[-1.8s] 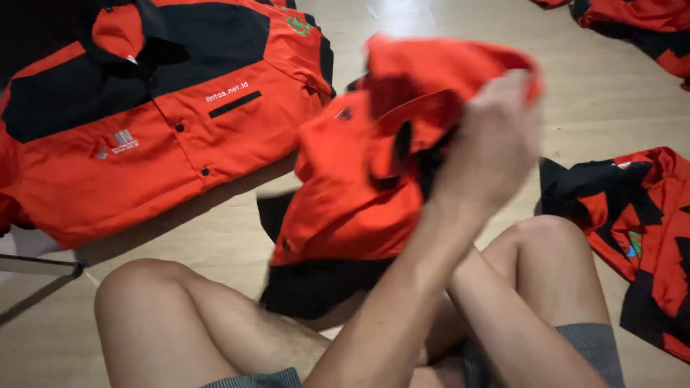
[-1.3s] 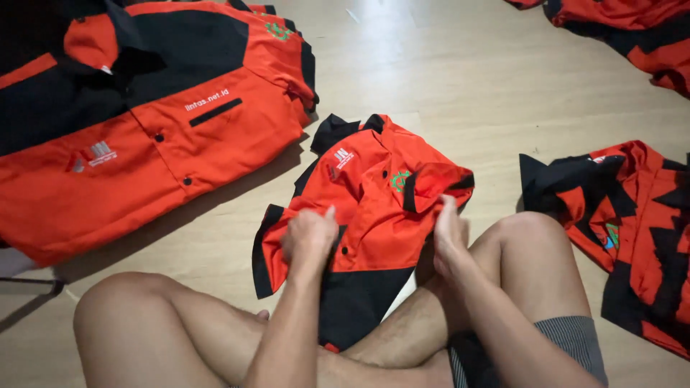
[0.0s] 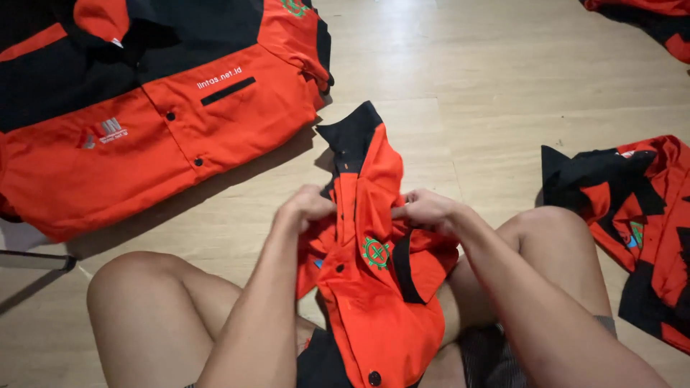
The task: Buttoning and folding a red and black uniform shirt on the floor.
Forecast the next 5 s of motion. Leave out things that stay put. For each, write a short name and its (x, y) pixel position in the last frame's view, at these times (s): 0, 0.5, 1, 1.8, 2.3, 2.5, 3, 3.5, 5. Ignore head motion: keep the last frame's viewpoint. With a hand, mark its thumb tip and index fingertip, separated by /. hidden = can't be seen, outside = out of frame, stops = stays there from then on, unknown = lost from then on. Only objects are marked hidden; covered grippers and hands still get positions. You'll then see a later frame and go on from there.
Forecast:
red and black uniform shirt: (364, 253) (378, 162) (376, 156) (373, 180) (376, 170) (379, 165) (379, 201) (372, 209) (373, 217)
left hand: (347, 211)/(324, 192) (262, 62)/(290, 46) (332, 192)/(304, 180) (304, 224)/(288, 242) (286, 212)/(288, 213) (298, 205)/(299, 212) (269, 255)/(262, 265) (358, 274)/(327, 232) (376, 261)/(372, 260)
right hand: (387, 220)/(395, 214) (497, 111)/(507, 103) (407, 194)/(447, 201) (407, 226)/(425, 236) (423, 217)/(422, 224) (426, 217)/(422, 223) (476, 254)/(525, 222) (375, 259)/(401, 222) (394, 265)/(392, 256)

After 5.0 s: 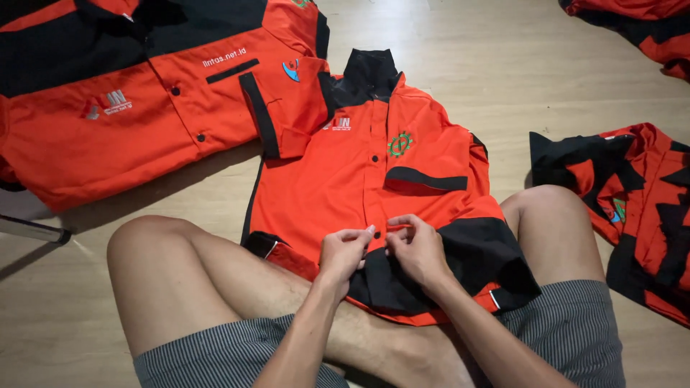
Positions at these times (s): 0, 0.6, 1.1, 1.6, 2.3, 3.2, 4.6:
red and black uniform shirt: (372, 192) (373, 191) (368, 192) (372, 189) (369, 178) (375, 187) (374, 183)
left hand: (374, 234)/(369, 234) (375, 236)/(363, 230) (371, 232)/(372, 235) (375, 303)/(369, 257) (319, 211)/(333, 209) (370, 235)/(359, 243) (370, 205)/(369, 199)
right hand: (391, 237)/(389, 229) (367, 266)/(381, 239) (394, 247)/(390, 251) (417, 223)/(413, 211) (445, 188)/(438, 163) (365, 229)/(362, 242) (377, 210)/(382, 202)

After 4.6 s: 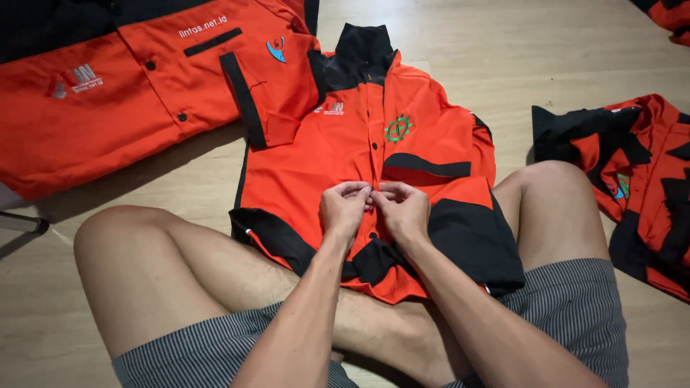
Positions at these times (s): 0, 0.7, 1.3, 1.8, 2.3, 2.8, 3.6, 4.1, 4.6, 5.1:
red and black uniform shirt: (372, 168) (373, 168) (373, 170) (372, 169) (372, 166) (372, 170) (373, 171) (373, 168) (366, 170) (362, 179)
left hand: (368, 191)/(367, 185) (365, 192)/(365, 186) (366, 195)/(365, 187) (368, 193)/(361, 186) (364, 195)/(363, 188) (364, 197)/(365, 192) (367, 197)/(366, 189) (366, 190)/(367, 189) (348, 228)/(327, 192) (326, 182)/(325, 183)
right hand: (375, 197)/(381, 188) (373, 194)/(379, 187) (373, 200)/(378, 193) (364, 198)/(371, 190) (369, 197)/(374, 190) (374, 196)/(377, 196) (378, 197)/(378, 197) (376, 188)/(373, 186) (389, 225)/(397, 191) (358, 169)/(356, 177)

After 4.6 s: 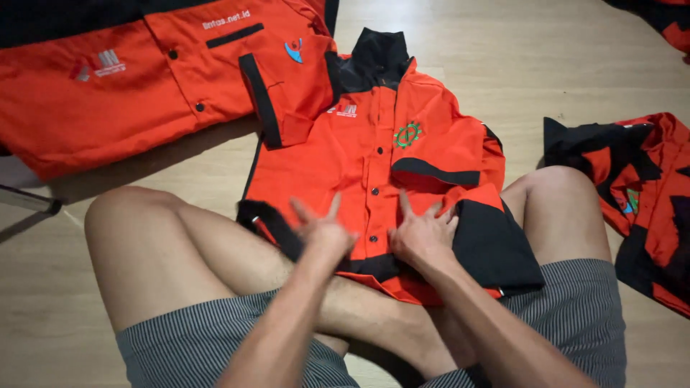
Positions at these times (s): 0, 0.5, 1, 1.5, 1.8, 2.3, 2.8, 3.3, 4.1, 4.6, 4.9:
red and black uniform shirt: (376, 172) (372, 180) (379, 182) (372, 195) (376, 195) stops
left hand: (356, 228)/(336, 192) (336, 181)/(336, 182) (336, 249)/(347, 189) (352, 215)/(357, 213) (368, 186)/(373, 180) (371, 171)/(372, 170) (371, 167)/(378, 165) (376, 176)/(374, 172) (377, 176)/(377, 172) (373, 178)/(373, 172) (373, 180)/(374, 176)
right hand: (396, 228)/(406, 194) (369, 170)/(366, 178) (428, 174)/(441, 169) (381, 211)/(396, 199) (378, 193)/(391, 183) (400, 177)/(398, 175) (391, 172)/(388, 165) (389, 188)/(388, 176) (385, 181)/(386, 175) (378, 184)/(387, 178) (376, 187)/(385, 181)

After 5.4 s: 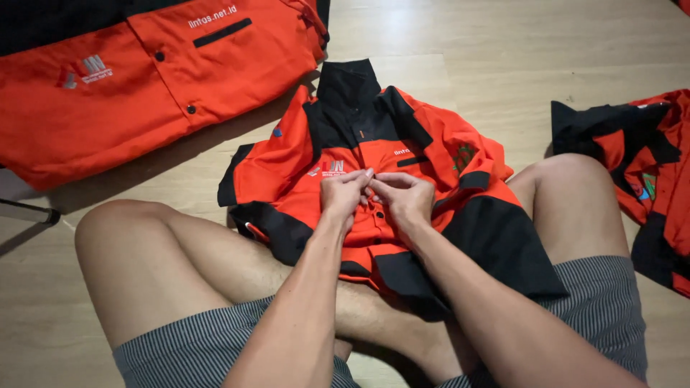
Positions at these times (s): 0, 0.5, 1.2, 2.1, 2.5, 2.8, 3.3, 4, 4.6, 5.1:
red and black uniform shirt: (374, 192) (375, 190) (375, 191) (365, 194) (369, 204) stops
left hand: (371, 173)/(369, 172) (376, 175)/(373, 170) (359, 188)/(334, 165) (352, 153)/(355, 145) (358, 175)/(354, 172) (350, 170)/(353, 167) (358, 145)/(356, 140) (354, 156)/(353, 152) (359, 164)/(357, 160) (362, 175)/(362, 166)
right hand: (372, 183)/(382, 175) (377, 179)/(382, 173) (403, 191)/(399, 153) (360, 160)/(369, 148) (370, 173)/(367, 174) (377, 169)/(375, 166) (373, 146)/(373, 143) (364, 162)/(366, 154) (364, 166)/(364, 165) (366, 178)/(374, 169)

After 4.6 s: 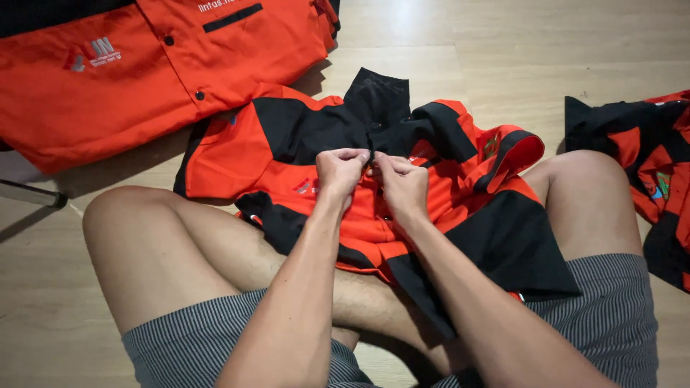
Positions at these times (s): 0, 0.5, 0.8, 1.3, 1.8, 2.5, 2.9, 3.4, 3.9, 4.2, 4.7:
red and black uniform shirt: (372, 194) (375, 197) (372, 201) (371, 200) (370, 200) (377, 198) (373, 199) (385, 202) (378, 208) (377, 211) (375, 214)
left hand: (368, 158)/(366, 153) (370, 168)/(371, 160) (380, 169)/(370, 168) (371, 167)/(364, 162) (365, 168)/(359, 162) (367, 168)/(362, 163) (383, 143)/(366, 120) (377, 171)/(374, 168) (345, 121)/(318, 107) (341, 123)/(333, 119) (325, 129)/(319, 127)
right hand: (373, 159)/(373, 159) (376, 172)/(384, 163) (369, 174)/(379, 169) (367, 179)/(373, 172) (370, 178)/(374, 172) (374, 170)/(374, 169) (373, 175)/(371, 173) (396, 100)/(428, 98) (411, 139)/(404, 111) (412, 129)/(412, 112) (408, 129)/(405, 125)

